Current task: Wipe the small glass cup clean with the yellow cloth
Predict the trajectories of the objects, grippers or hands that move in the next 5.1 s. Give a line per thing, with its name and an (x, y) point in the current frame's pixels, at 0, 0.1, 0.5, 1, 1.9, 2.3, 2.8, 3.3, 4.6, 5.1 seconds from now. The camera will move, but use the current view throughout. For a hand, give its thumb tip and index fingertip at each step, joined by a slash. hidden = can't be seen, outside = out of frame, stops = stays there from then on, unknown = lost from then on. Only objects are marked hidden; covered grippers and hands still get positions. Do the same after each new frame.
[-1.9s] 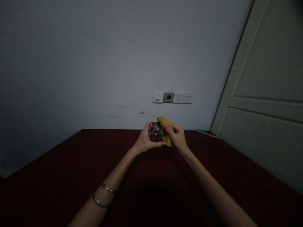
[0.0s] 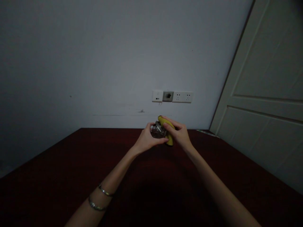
small glass cup: (158, 130) (158, 130) (158, 130) (152, 129) (153, 132) (154, 130) (156, 131) (158, 130) (156, 132) (157, 134)
yellow cloth: (167, 128) (167, 128) (167, 129) (160, 127) (162, 129) (165, 131) (165, 130) (166, 128) (163, 127) (163, 128)
left hand: (168, 140)/(158, 126) (168, 140)/(158, 126) (167, 140)/(157, 125) (164, 137)/(154, 128) (164, 138)/(160, 131) (162, 134)/(160, 132) (163, 133)/(163, 136) (163, 144)/(154, 121) (165, 144)/(158, 124) (166, 145)/(158, 126)
right hand: (162, 125)/(161, 118) (162, 125)/(161, 118) (161, 127)/(160, 119) (156, 134)/(154, 124) (162, 134)/(158, 126) (163, 136)/(160, 120) (156, 144)/(159, 119) (159, 132)/(161, 121) (160, 130)/(156, 124) (160, 128)/(157, 122)

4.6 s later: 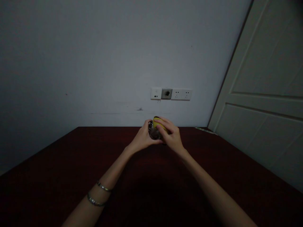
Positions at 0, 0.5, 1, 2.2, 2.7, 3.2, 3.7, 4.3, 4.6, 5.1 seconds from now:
left hand: (163, 142)/(155, 121) (163, 142)/(156, 123) (163, 141)/(156, 123) (164, 141)/(156, 123) (160, 133)/(158, 129) (157, 130)/(159, 131) (161, 140)/(155, 126) (163, 141)/(156, 119) stops
right hand: (158, 127)/(154, 121) (158, 126)/(155, 120) (157, 125)/(155, 120) (159, 124)/(157, 120) (164, 129)/(158, 118) (153, 137)/(158, 116) (156, 130)/(157, 119) (162, 122)/(158, 117) (162, 121)/(158, 116) (162, 120)/(156, 115)

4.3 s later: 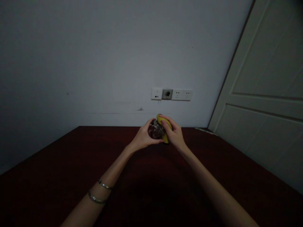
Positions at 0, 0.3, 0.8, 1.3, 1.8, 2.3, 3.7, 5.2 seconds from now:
small glass cup: (156, 129) (155, 128) (154, 127) (156, 124) (150, 124) (149, 125) (155, 125) (157, 128)
yellow cloth: (165, 127) (165, 127) (163, 125) (166, 122) (159, 119) (158, 122) (166, 124) (167, 125)
left hand: (163, 141)/(157, 119) (162, 141)/(158, 117) (161, 141)/(157, 117) (162, 138)/(157, 113) (160, 134)/(156, 116) (161, 134)/(157, 117) (165, 136)/(159, 120) (166, 140)/(161, 122)
right hand: (162, 122)/(158, 117) (162, 121)/(158, 115) (162, 119)/(156, 115) (161, 115)/(158, 112) (156, 124)/(152, 117) (154, 128)/(151, 120) (162, 125)/(160, 117) (164, 120)/(162, 115)

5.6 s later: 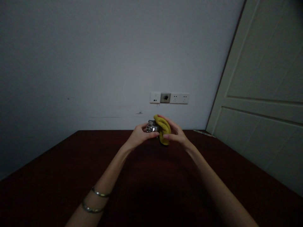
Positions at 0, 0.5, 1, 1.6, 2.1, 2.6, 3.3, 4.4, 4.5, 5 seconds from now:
small glass cup: (152, 127) (152, 128) (155, 130) (152, 131) (151, 131) (149, 130) (151, 134) (149, 131) (148, 131) (146, 130)
yellow cloth: (163, 129) (161, 128) (163, 129) (160, 130) (159, 129) (158, 127) (156, 126) stops
left hand: (160, 135)/(158, 126) (159, 132)/(159, 130) (155, 142)/(157, 132) (159, 143)/(155, 129) (160, 142)/(152, 126) (161, 141)/(152, 124) (160, 142)/(155, 126) (161, 138)/(155, 124) (161, 138)/(155, 124) (158, 136)/(153, 123)
right hand: (163, 133)/(159, 116) (152, 141)/(157, 116) (155, 135)/(158, 118) (152, 130)/(153, 123) (157, 124)/(153, 120) (155, 128)/(152, 122) (153, 129)/(149, 123) (155, 131)/(150, 125) (155, 131)/(150, 124) (154, 133)/(148, 126)

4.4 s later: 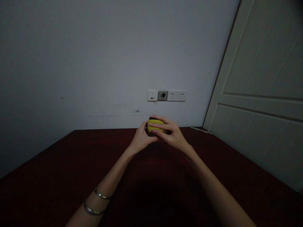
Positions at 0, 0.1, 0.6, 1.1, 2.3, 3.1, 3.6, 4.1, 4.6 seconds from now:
small glass cup: (148, 130) (148, 130) (146, 129) (150, 127) (152, 128) (153, 128) (151, 130) (150, 132) (154, 132)
yellow cloth: (156, 125) (156, 125) (155, 126) (160, 126) (162, 127) (162, 126) (160, 130) (157, 129) (161, 129)
left hand: (160, 137)/(154, 123) (160, 136)/(154, 122) (158, 135)/(152, 121) (160, 135)/(155, 122) (160, 133)/(156, 126) (156, 143)/(155, 123) (160, 144)/(153, 121) (159, 144)/(153, 125) (162, 149)/(156, 123)
right hand: (154, 130)/(150, 124) (154, 130)/(149, 123) (153, 132)/(148, 125) (158, 126)/(155, 119) (160, 130)/(155, 116) (152, 134)/(157, 114) (151, 131)/(152, 122) (153, 127)/(150, 120) (159, 120)/(154, 119)

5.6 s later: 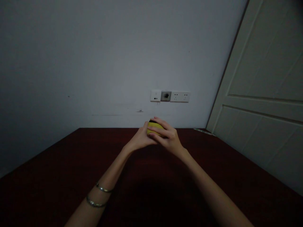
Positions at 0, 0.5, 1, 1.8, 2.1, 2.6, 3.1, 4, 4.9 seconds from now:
yellow cloth: (155, 127) (162, 127) (164, 127) (162, 129) (161, 128) (165, 129) (163, 129) (162, 124) (162, 124)
left hand: (162, 142)/(159, 125) (164, 142)/(157, 123) (164, 142)/(158, 124) (161, 135)/(158, 127) (160, 132)/(159, 129) (157, 147)/(152, 120) (160, 146)/(156, 124) (163, 144)/(155, 120) (164, 144)/(158, 121)
right hand: (153, 134)/(149, 128) (161, 123)/(157, 118) (161, 122)/(160, 117) (164, 126)/(158, 116) (153, 141)/(156, 115) (157, 129)/(160, 116) (155, 127)/(155, 120) (159, 124)/(154, 121) (158, 122)/(154, 119)

